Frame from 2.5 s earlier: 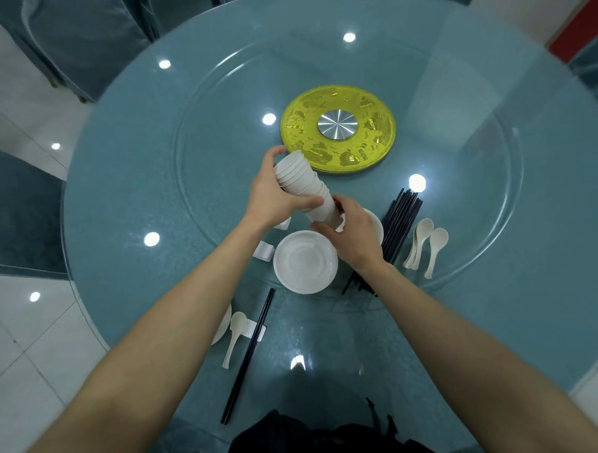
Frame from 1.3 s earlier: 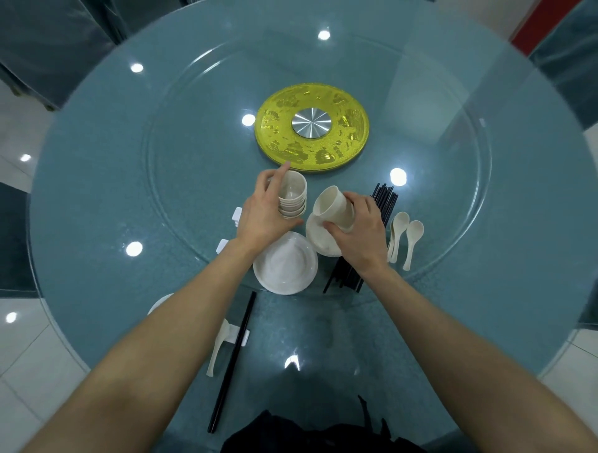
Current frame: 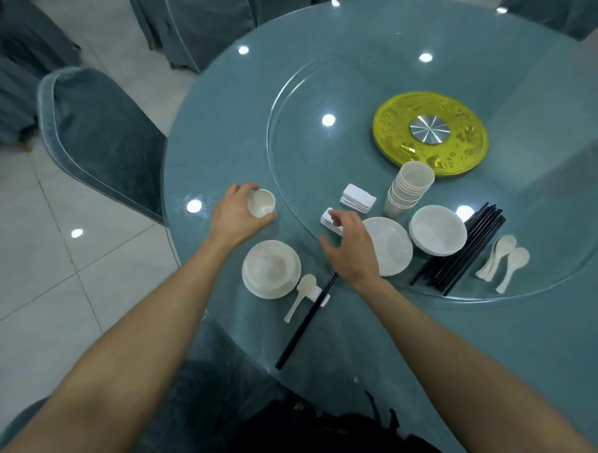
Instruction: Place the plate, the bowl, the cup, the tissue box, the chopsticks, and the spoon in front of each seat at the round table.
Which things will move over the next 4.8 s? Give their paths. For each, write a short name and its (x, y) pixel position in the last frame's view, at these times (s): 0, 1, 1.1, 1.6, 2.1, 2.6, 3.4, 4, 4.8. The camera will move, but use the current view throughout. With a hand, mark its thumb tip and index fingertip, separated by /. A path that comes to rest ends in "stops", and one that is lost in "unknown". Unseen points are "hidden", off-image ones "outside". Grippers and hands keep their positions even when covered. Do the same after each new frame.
white cup: (261, 203) (259, 222) stops
left hand: (277, 213)/(260, 191) (276, 230)/(252, 203) (277, 229)/(255, 199) (315, 253)/(300, 212) (358, 343)/(346, 290) (374, 421)/(356, 347) outside/(434, 425) outside outside
right hand: (323, 239)/(332, 216) (325, 235)/(335, 213) (327, 237)/(338, 214) (354, 270)/(377, 241) (403, 362)/(433, 331) (425, 435)/(462, 398) outside outside outside

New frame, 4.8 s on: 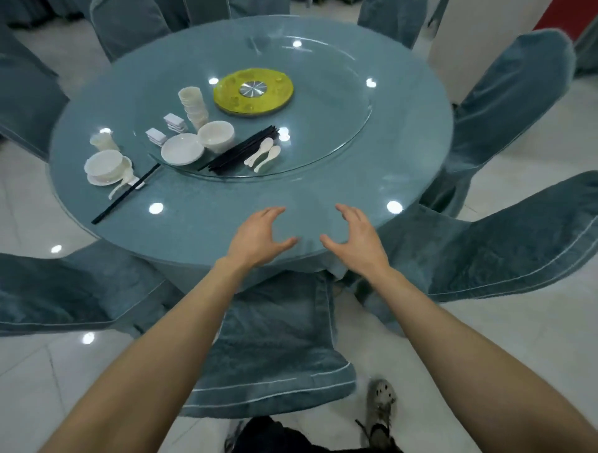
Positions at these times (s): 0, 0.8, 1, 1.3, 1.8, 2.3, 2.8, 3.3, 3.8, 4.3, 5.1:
small white plate: (182, 149) (182, 149) (182, 149) (182, 149) (182, 149) (182, 149) (182, 149) (182, 149) (182, 149) (182, 149) (267, 167)
left hand: (298, 238)/(282, 208) (318, 208)/(295, 190) (306, 193)/(285, 179) (282, 179)/(263, 169) (263, 181)/(246, 174) (251, 194)/(243, 176) (266, 192)/(263, 174) (238, 192)/(234, 184) (227, 189)/(221, 178) (239, 190)/(237, 179) (258, 166)/(245, 171)
right hand: (322, 236)/(339, 207) (356, 198)/(356, 173) (340, 182)/(340, 159) (310, 160)/(307, 141) (293, 160)/(289, 145) (300, 171)/(294, 157) (315, 167)/(312, 156) (303, 145)/(302, 143) (286, 145)/(288, 147) (294, 147)/(297, 151) (285, 154)/(295, 159)

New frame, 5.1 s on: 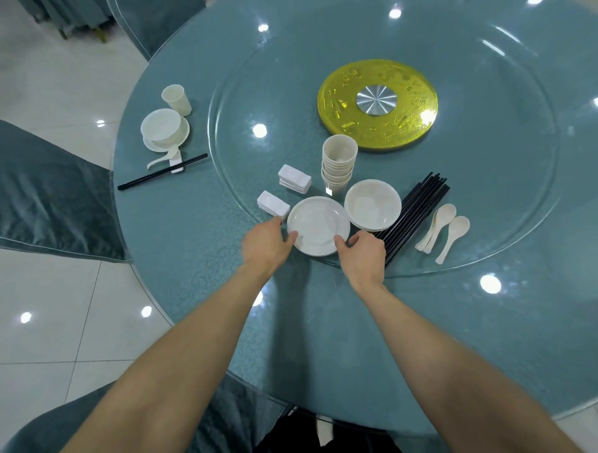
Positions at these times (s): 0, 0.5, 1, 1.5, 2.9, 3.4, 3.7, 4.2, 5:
small white plate: (318, 225) (316, 224) (280, 234) (229, 267) (240, 273) stops
small white bowl: (373, 205) (373, 205) (373, 205) (373, 205) (374, 204) (374, 203) (375, 202) (368, 202) (235, 263)
left hand: (295, 231)/(282, 223) (296, 233)/(289, 228) (265, 245)/(257, 229) (215, 277)/(210, 264) (344, 200)/(333, 194) (354, 208)/(348, 200) (356, 205)/(351, 194) (338, 199)/(337, 188) (218, 268)/(215, 257)
right hand: (339, 235)/(350, 246) (337, 239)/(348, 247) (313, 247)/(327, 234) (261, 277)/(269, 261) (397, 203)/(404, 211) (393, 209)/(401, 209) (391, 208)/(401, 204) (396, 205)/(398, 202) (263, 270)/(265, 255)

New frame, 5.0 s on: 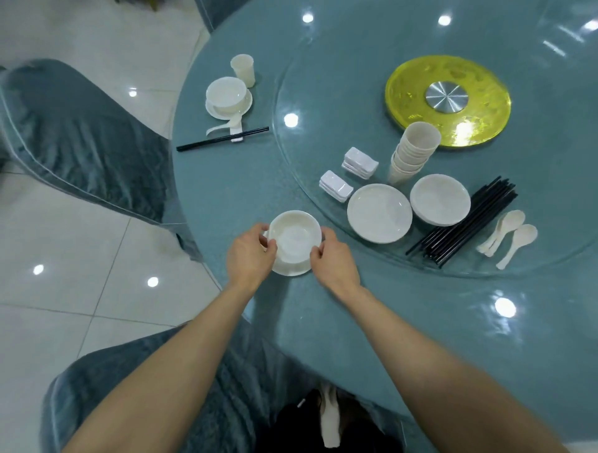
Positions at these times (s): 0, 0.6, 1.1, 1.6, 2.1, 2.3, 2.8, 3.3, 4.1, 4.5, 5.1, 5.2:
white rectangular chopstick rest: (336, 184) (336, 184) (334, 182) (338, 195) (338, 261) (335, 264) stops
left hand: (273, 240)/(269, 230) (273, 227)/(265, 214) (287, 204)/(280, 193) (292, 208)/(286, 196) (303, 221)/(300, 208) (302, 223)/(299, 211) (311, 226)/(307, 213) (377, 229)/(374, 218) (437, 247)/(424, 239) (437, 249)/(422, 246) (437, 247)/(430, 250) (437, 247)/(432, 249)
right hand: (317, 248)/(318, 235) (325, 225)/(333, 221) (335, 192)/(348, 182) (340, 204)/(347, 194) (340, 270)/(345, 264) (338, 275)/(343, 268) (337, 280)/(344, 271) (390, 280)/(401, 265) (460, 276)/(460, 269) (455, 272)/(457, 259) (463, 264)/(459, 259) (468, 257)/(461, 255)

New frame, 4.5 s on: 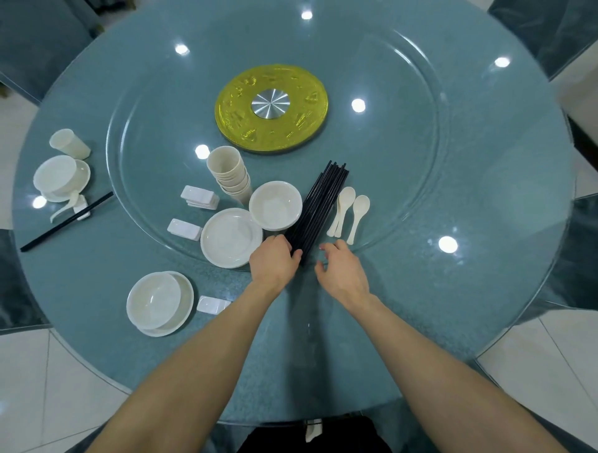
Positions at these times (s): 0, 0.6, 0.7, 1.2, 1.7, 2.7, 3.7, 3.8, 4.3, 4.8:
white rectangular chopstick rest: (213, 305) (213, 305) (213, 305) (213, 305) (213, 305) (213, 305) (213, 305) (213, 305) (210, 309) (208, 318)
pair of black chopsticks: hidden (317, 214) (321, 212) (313, 207) (275, 250) (219, 302) (219, 329) stops
left hand: (298, 247)/(287, 249) (295, 246)/(290, 252) (293, 247)/(290, 251) (282, 264)/(278, 266) (252, 316)/(248, 313) (215, 382)/(203, 375) (214, 391)/(198, 390) (214, 391)/(197, 390) (207, 389)/(193, 388) (208, 390)/(193, 391)
right hand: (321, 262)/(323, 248) (323, 252)/(322, 248) (324, 244)/(321, 244) (309, 228)/(299, 234) (270, 265)/(267, 267) (218, 318)/(215, 325) (238, 321)/(243, 310) (237, 316)/(241, 298) (231, 314)/(233, 302) (232, 319)/(235, 306)

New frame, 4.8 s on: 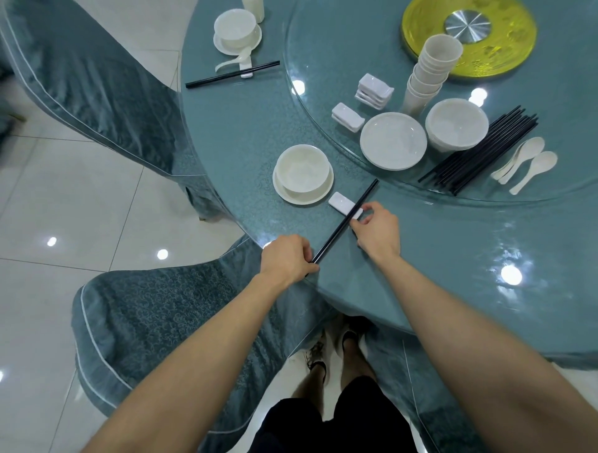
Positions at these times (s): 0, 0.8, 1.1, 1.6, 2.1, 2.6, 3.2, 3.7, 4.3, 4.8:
white soup spoon: hidden (534, 171) (534, 171) (534, 171) (536, 169) (544, 167) (438, 122) (347, 140) (339, 200) (336, 203)
left hand: (318, 268)/(306, 262) (322, 267)/(309, 260) (326, 244)/(313, 241) (407, 212)/(393, 207) (437, 193)/(427, 189) (446, 185)/(436, 186) (433, 148)/(424, 156) (339, 175)/(339, 174) (320, 222)/(319, 226) (320, 226)/(316, 230)
right hand: (354, 220)/(358, 211) (357, 224)/(363, 212) (378, 226)/(379, 210) (469, 205)/(467, 211) (507, 191)/(509, 199) (533, 197)/(525, 201) (439, 164)/(443, 172) (370, 182)/(376, 170) (384, 194)/(387, 185) (384, 195)/(388, 186)

